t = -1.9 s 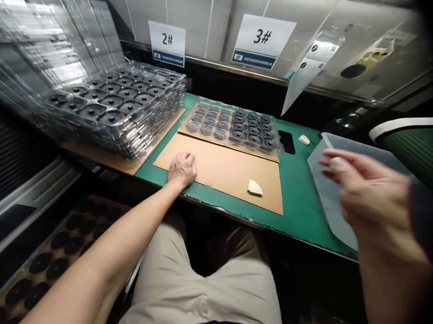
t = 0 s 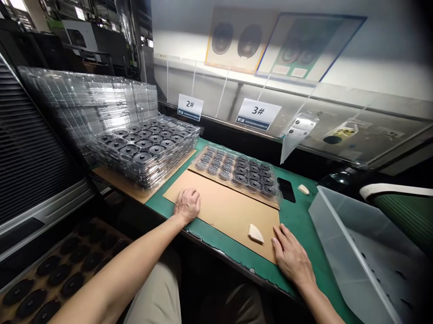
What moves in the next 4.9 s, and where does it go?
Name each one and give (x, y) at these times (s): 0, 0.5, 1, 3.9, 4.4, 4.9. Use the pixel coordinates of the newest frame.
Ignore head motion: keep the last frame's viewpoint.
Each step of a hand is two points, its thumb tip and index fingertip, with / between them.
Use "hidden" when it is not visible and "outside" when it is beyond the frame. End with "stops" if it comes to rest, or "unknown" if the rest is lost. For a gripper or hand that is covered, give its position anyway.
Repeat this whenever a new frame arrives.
left hand: (201, 198)/(198, 195) (177, 191)/(174, 185) (174, 191)/(173, 183) (194, 189)/(191, 185) stops

